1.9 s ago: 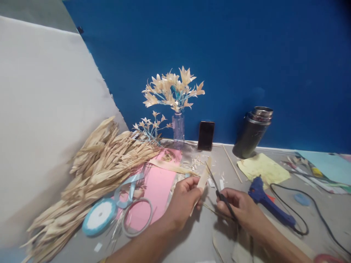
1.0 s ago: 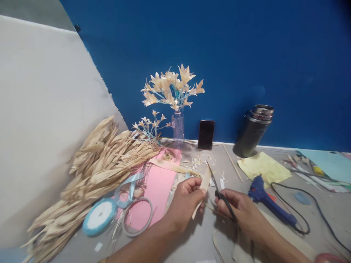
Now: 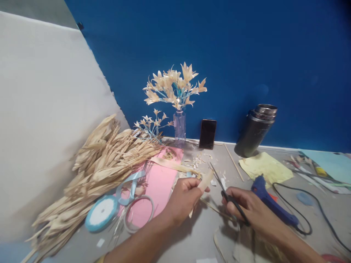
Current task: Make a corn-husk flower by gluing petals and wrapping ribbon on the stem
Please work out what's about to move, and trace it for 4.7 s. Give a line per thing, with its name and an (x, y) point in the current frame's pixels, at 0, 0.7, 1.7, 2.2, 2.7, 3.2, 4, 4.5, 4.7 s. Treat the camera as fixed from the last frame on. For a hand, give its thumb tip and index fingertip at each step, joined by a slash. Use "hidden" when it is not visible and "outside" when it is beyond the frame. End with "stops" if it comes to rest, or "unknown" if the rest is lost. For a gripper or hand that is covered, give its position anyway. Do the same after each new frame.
black-handled scissors: (225, 193) (236, 184) (222, 201) (215, 207) (224, 199) (237, 188) (233, 190) (221, 198) (216, 207)
pale corn-husk strip: (203, 186) (203, 181) (198, 180) (196, 189) (203, 185) (221, 204) (219, 205) (208, 190) (203, 188)
left hand: (206, 190)/(209, 193) (206, 187)/(211, 180) (203, 181)/(202, 177) (204, 186)/(203, 188) (205, 184)/(197, 183) (222, 199)/(218, 205) (221, 201)/(214, 207) (211, 191)/(207, 194) (205, 189)/(202, 192)
right hand: (221, 205)/(230, 211) (232, 184)/(222, 193) (221, 213)/(235, 217) (225, 219)/(237, 225) unknown

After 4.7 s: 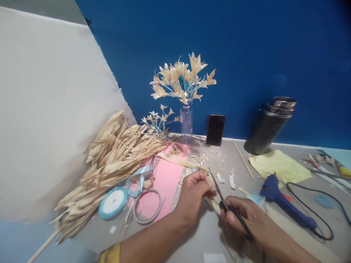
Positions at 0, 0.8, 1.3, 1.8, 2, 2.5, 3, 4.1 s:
black-handled scissors: (225, 204) (229, 198) (255, 187) (260, 182) (260, 182) (260, 184) (226, 204) (226, 208)
pale corn-husk strip: (211, 184) (210, 184) (217, 188) (234, 188) (234, 189) (233, 190) (212, 181) (208, 183)
left hand: (213, 185)/(210, 188) (213, 188)/(210, 187) (221, 188)/(214, 195) (231, 195)/(222, 204) (230, 194)/(224, 202) (240, 210)/(227, 202) (211, 181)/(208, 185) (210, 183)/(206, 184)
right hand: (218, 213)/(233, 223) (222, 206)/(229, 215) (233, 194)/(237, 191) (240, 184)/(242, 187) (239, 184)/(241, 187) (238, 186)/(240, 188) (218, 215)/(226, 222) (218, 220)/(235, 228)

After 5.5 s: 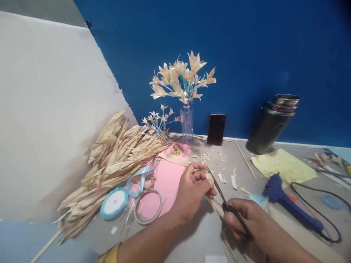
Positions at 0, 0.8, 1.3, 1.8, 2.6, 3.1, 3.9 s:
black-handled scissors: (227, 204) (227, 204) (226, 204) (228, 202) (245, 189) (232, 210) (233, 210)
pale corn-husk strip: (210, 179) (211, 179) (210, 178) (208, 178) (225, 195) (211, 185) (211, 183)
left hand: (213, 181)/(206, 171) (216, 181)/(208, 184) (214, 181)/(207, 184) (211, 179)/(205, 179) (224, 192)/(218, 193) (212, 183)/(207, 184) (214, 183)/(208, 183)
right hand: (218, 215)/(235, 226) (219, 215)/(235, 226) (216, 214)/(237, 226) (220, 213)/(239, 226) (230, 200)/(233, 202) (229, 230)/(241, 234) (231, 228)/(245, 231)

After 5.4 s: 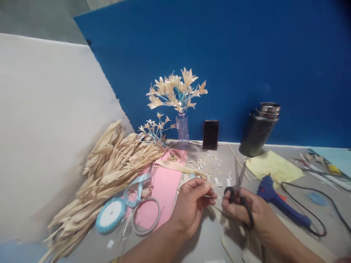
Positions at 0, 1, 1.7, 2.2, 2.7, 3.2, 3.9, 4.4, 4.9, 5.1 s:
black-handled scissors: (238, 193) (228, 213) (227, 205) (249, 191) (246, 190) (223, 206) (221, 208) (221, 209) (232, 194) (239, 192)
pale corn-husk strip: (211, 191) (208, 191) (208, 189) (227, 201) (231, 210) (210, 186) (206, 183) (205, 184) (213, 192) (223, 201)
left hand: (212, 186)/(208, 188) (210, 192)/(206, 194) (210, 188)/(206, 191) (221, 196)/(221, 201) (236, 214)/(227, 213) (213, 189)/(207, 191) (210, 188)/(205, 191) (210, 188)/(204, 190) (217, 194)/(211, 194) (225, 202)/(221, 204)
right hand: (223, 204)/(227, 204) (223, 227)/(237, 240) (219, 218)/(233, 228) (230, 199)/(233, 197) (230, 202)/(232, 197) (217, 214)/(231, 225) (211, 218)/(231, 227) (211, 219)/(231, 229) (217, 207)/(224, 208) (223, 202)/(227, 199)

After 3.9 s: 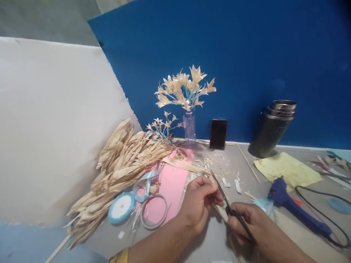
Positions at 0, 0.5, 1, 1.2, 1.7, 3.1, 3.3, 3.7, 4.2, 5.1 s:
black-handled scissors: (229, 208) (229, 209) (242, 195) (249, 193) (246, 194) (262, 185) (267, 184) (263, 185) (237, 193) (236, 196)
pale corn-husk strip: (214, 183) (214, 183) (221, 192) (232, 201) (233, 202) (243, 189) (242, 184) (243, 190) (227, 179) (225, 180)
left hand: (219, 188)/(213, 191) (219, 187)/(212, 189) (226, 193)/(219, 194) (235, 202)/(230, 204) (235, 200)/(227, 206) (244, 183)/(238, 191) (239, 178)/(238, 189) (247, 189)/(238, 192) (230, 180)/(226, 184) (228, 182)/(225, 185)
right hand: (220, 217)/(240, 228) (220, 218)/(240, 230) (226, 207)/(233, 208) (232, 202)/(236, 199) (231, 208)/(235, 203) (245, 189)/(246, 187) (247, 185)/(248, 186) (243, 188)/(246, 187) (233, 202)/(240, 216) (231, 208)/(242, 218)

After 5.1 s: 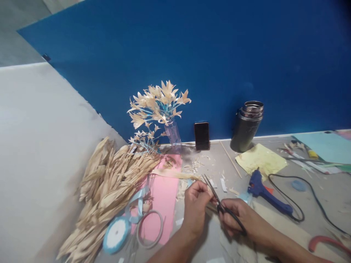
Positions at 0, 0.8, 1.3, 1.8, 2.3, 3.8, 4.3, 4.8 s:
black-handled scissors: (220, 205) (234, 193) (235, 188) (225, 194) (242, 180) hidden (226, 209) (224, 211)
pale corn-husk strip: (210, 191) (222, 198) (221, 160) hidden hidden hidden hidden hidden
left hand: (212, 194)/(210, 198) (223, 197)/(218, 201) (224, 158)/(223, 161) (213, 147)/(214, 150) (187, 185)/(188, 190) (207, 198)/(202, 198) (207, 196)/(203, 200) (210, 189)/(207, 195)
right hand: (216, 219)/(227, 224) (220, 204)/(227, 197) (225, 198)/(229, 193) (221, 209)/(228, 203) (234, 188)/(235, 191) unknown

